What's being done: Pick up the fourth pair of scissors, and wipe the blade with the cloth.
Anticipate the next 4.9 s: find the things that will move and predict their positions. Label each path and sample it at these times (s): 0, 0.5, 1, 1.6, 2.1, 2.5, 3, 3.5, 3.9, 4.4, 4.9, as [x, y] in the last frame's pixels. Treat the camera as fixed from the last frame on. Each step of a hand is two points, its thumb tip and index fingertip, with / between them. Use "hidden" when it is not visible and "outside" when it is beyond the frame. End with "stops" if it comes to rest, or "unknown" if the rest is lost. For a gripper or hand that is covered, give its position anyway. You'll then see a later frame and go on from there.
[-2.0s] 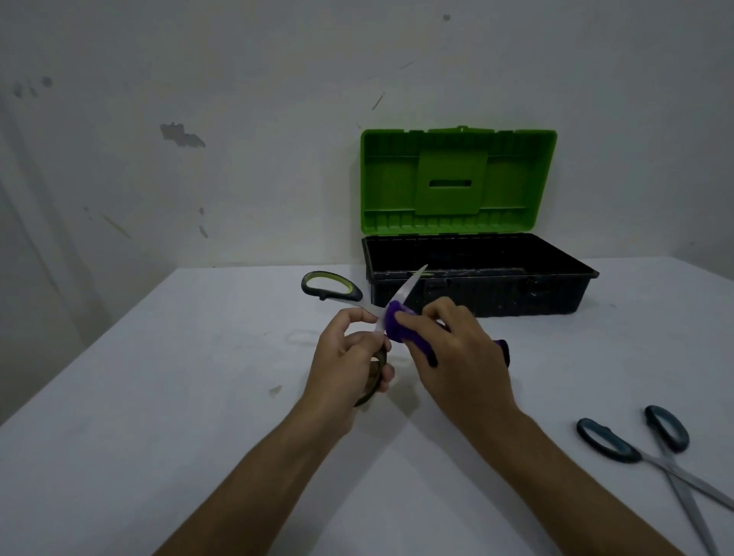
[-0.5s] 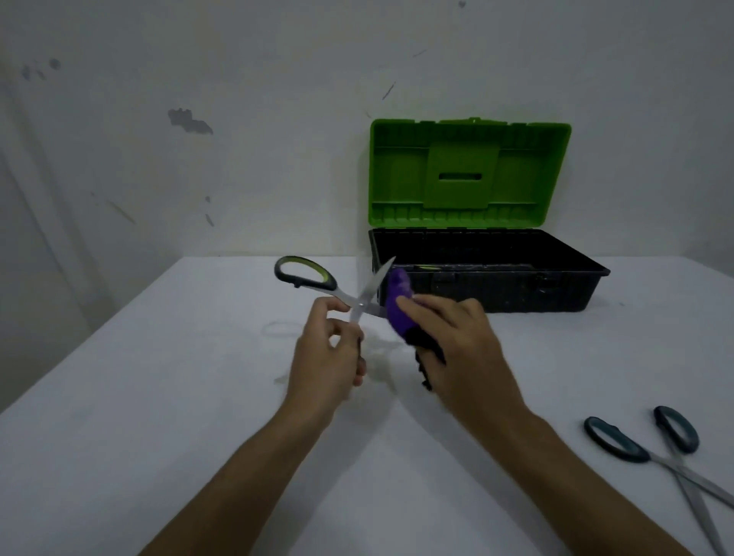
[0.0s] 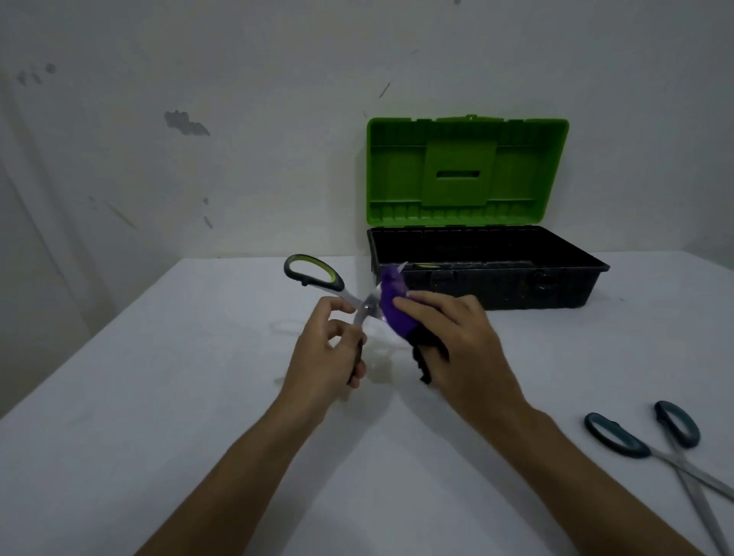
scissors with black and lime-green handles: [366, 307] [364, 297] [357, 272] [397, 337] [402, 337] [403, 337] [404, 348] [380, 312] [379, 296] [381, 308] [395, 340]
purple and black cloth: [403, 313] [413, 308] [461, 279] [412, 320] [428, 310] [453, 298] [416, 320] [433, 308] [432, 306] [445, 303] [422, 314]
left hand: [357, 321]/[358, 307] [355, 316]/[354, 302] [332, 300]/[342, 313] [408, 332]/[382, 351] [424, 354]/[381, 370] [426, 357]/[378, 372] [415, 347]/[369, 363] [383, 329]/[375, 344] [400, 323]/[390, 331] [411, 348]/[395, 351] [399, 378]/[371, 377]
right hand: [428, 342]/[406, 298] [437, 339]/[419, 292] [471, 308]/[469, 258] [430, 339]/[410, 302] [452, 322]/[426, 294] [468, 313]/[448, 278] [430, 331]/[409, 305] [434, 331]/[433, 285] [429, 332]/[434, 284] [448, 326]/[447, 277] [436, 319]/[420, 290]

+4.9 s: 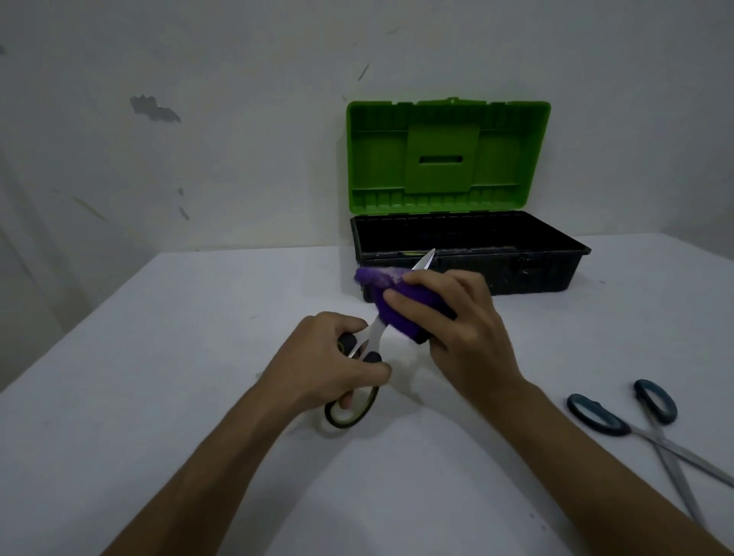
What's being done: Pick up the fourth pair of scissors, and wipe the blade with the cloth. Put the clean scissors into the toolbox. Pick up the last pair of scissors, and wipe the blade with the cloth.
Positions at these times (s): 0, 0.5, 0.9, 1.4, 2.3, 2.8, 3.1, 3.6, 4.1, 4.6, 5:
scissors with black and lime-green handles: [377, 330] [378, 338] [382, 335] [378, 330] [373, 325] [395, 245] [434, 175] [485, 214] [476, 236] stops
scissors with black and teal handles: [659, 439] [659, 439] [659, 439] [659, 439] [659, 439] [659, 439] [659, 439] [659, 439] [659, 439] [659, 439] [596, 419]
purple and black cloth: [405, 303] [405, 308] [457, 276] [425, 287] [399, 292] [497, 227] [536, 182] [551, 209] [564, 227] [672, 327] [702, 348]
left hand: [383, 368]/[354, 368] [385, 373]/[365, 369] [380, 375]/[360, 374] [389, 369]/[364, 374] [401, 344]/[384, 346] [393, 282]/[377, 298] [420, 205]/[394, 231] [470, 246]/[451, 251] [473, 246]/[469, 251] [621, 384]/[620, 380] [595, 414]/[614, 399]
right hand: [419, 307]/[402, 278] [417, 323]/[396, 287] [474, 301]/[454, 257] [441, 305]/[428, 265] [407, 301]/[394, 274] [497, 235]/[484, 203] [532, 194]/[521, 164] [560, 220]/[540, 195] [568, 241]/[559, 210] [668, 343]/[665, 301] [699, 371]/[699, 317]

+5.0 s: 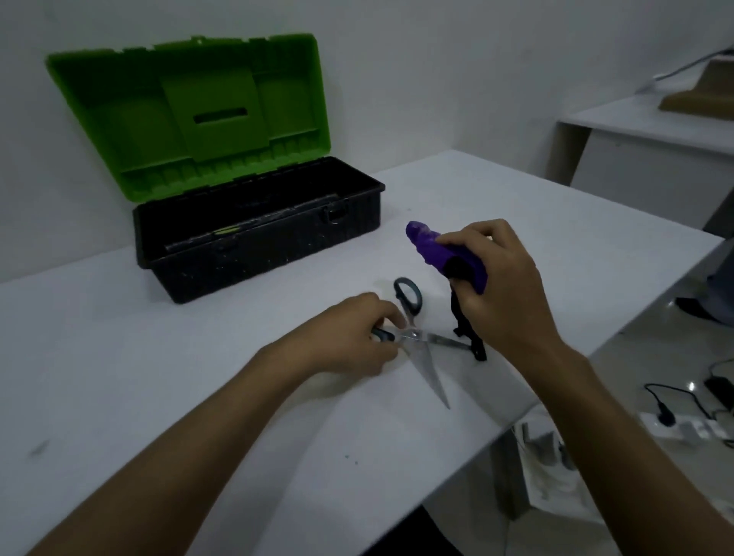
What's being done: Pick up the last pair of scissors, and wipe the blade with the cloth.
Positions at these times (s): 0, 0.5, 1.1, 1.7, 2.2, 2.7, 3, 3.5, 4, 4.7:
scissors with black and teal handles: [414, 335] [219, 326] [201, 343] [187, 344] [186, 344] [171, 339] [192, 342] [198, 341] [184, 336] [173, 328]
purple and black cloth: [452, 261] [246, 251] [211, 309] [217, 315] [211, 316] [214, 303] [204, 312] [196, 321] [188, 324] [185, 325]
left hand: [393, 343]/[408, 322] [187, 365]/[188, 336] [157, 364]/[170, 360] [138, 379]/[147, 366] [138, 375]/[151, 356] [124, 369]/[133, 352] [153, 360]/[155, 348] [159, 364]/[164, 340] [157, 361]/[154, 326] [141, 349]/[133, 326]
right hand: [455, 280]/[445, 236] [278, 271]/[234, 225] [247, 316]/[191, 297] [244, 333]/[201, 310] [236, 333]/[192, 311] [242, 307]/[198, 296] [235, 327]/[184, 302] [236, 350]/[199, 319] [226, 356]/[179, 324] [218, 340]/[166, 313]

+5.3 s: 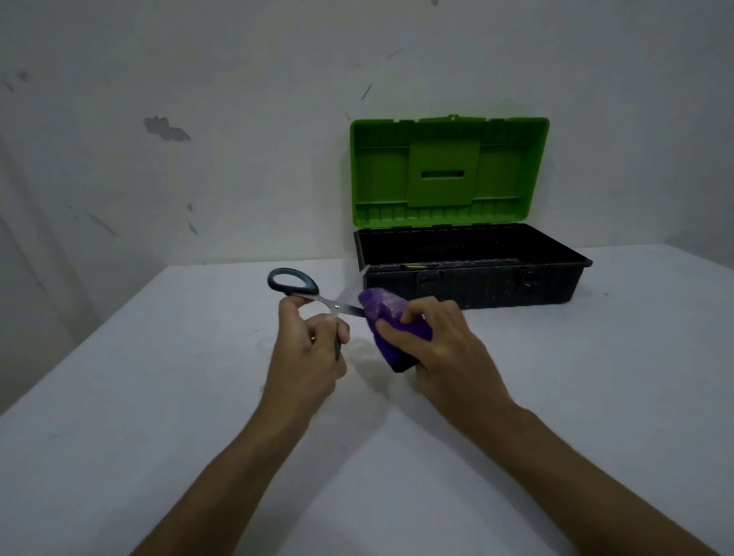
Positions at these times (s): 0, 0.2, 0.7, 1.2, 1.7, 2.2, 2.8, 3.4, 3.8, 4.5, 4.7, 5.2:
scissors with black and teal handles: [336, 307] [327, 308] [334, 319] [358, 343] [360, 335] [327, 312] [358, 324] [369, 333] [366, 306] [378, 345] stops
purple and black cloth: [393, 329] [433, 308] [434, 323] [446, 309] [452, 307] [425, 332] [396, 334] [411, 319] [441, 295] [395, 324] [417, 305] [417, 303]
left hand: [325, 318]/[327, 296] [317, 321]/[319, 303] [320, 333]/[328, 315] [338, 346]/[354, 331] [339, 342]/[352, 325] [316, 324]/[323, 308] [346, 327]/[354, 314] [352, 336]/[363, 329] [342, 323]/[354, 343] [371, 339]/[374, 355] [375, 343]/[374, 363] [370, 341]/[368, 362]
right hand: [416, 363]/[388, 325] [454, 342]/[427, 298] [455, 356]/[427, 314] [468, 336]/[438, 298] [472, 335]/[445, 293] [442, 356]/[416, 316] [379, 364]/[382, 310] [404, 341]/[401, 308] [435, 313]/[438, 275] [400, 349]/[388, 315] [424, 325]/[414, 300] [421, 325]/[413, 300]

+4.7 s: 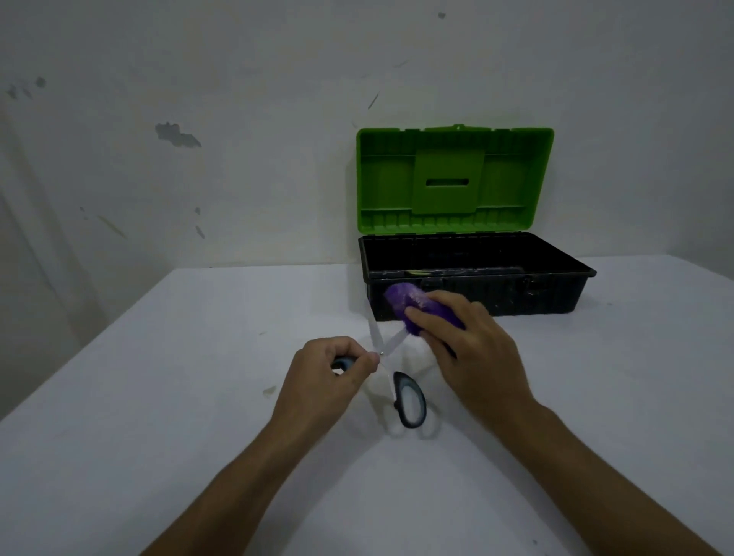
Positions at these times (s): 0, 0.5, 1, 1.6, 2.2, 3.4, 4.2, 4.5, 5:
scissors with black and teal handles: [380, 353] [376, 351] [376, 338] [369, 335] [376, 354] [387, 358] [381, 352] [372, 349] [381, 352]
purple and black cloth: [420, 312] [420, 310] [419, 314] [441, 310] [392, 326] [439, 308] [420, 314] [408, 325] [404, 318]
left hand: [377, 349]/[376, 368] [372, 347]/[370, 367] [392, 352]/[378, 364] [388, 359]/[380, 355] [384, 381]/[367, 389] [406, 384]/[383, 380] [401, 380]/[374, 377] [393, 371]/[365, 373] [395, 366]/[373, 380]
right hand: [427, 332]/[417, 307] [424, 332]/[416, 307] [412, 336]/[418, 298] [432, 324]/[439, 288] [406, 347]/[389, 320] [438, 333]/[433, 300] [421, 339]/[410, 309] [418, 347]/[405, 317] [410, 342]/[399, 311]

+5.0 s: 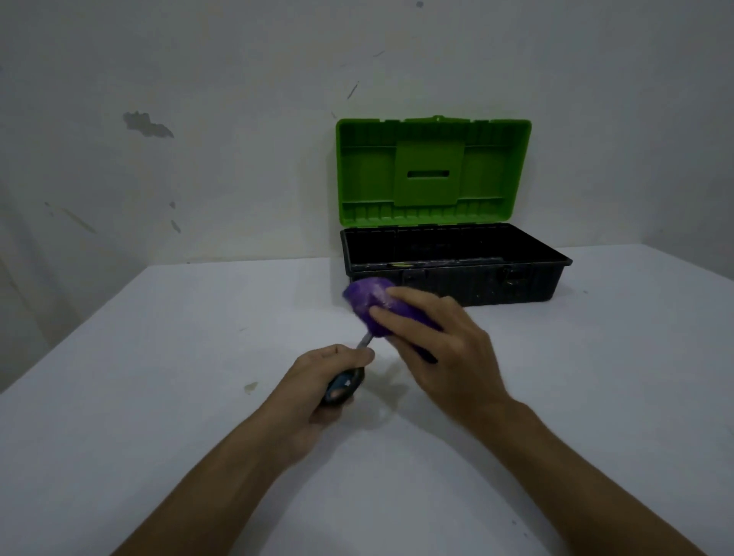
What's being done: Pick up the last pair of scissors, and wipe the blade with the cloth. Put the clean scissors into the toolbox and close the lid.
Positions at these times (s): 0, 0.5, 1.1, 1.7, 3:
scissors with black and teal handles: [364, 344] [365, 341] [353, 333] [254, 281] [453, 267]
purple and black cloth: [385, 310] [394, 314] [402, 302] [295, 320] hidden
left hand: [378, 357]/[356, 372] [376, 356]/[353, 369] [365, 354]/[343, 362] [247, 277]/[248, 294] [442, 203]/[439, 199]
right hand: [393, 333]/[380, 302] [402, 338]/[389, 302] [402, 327]/[392, 294] [285, 275]/[278, 281] [460, 227]/[456, 221]

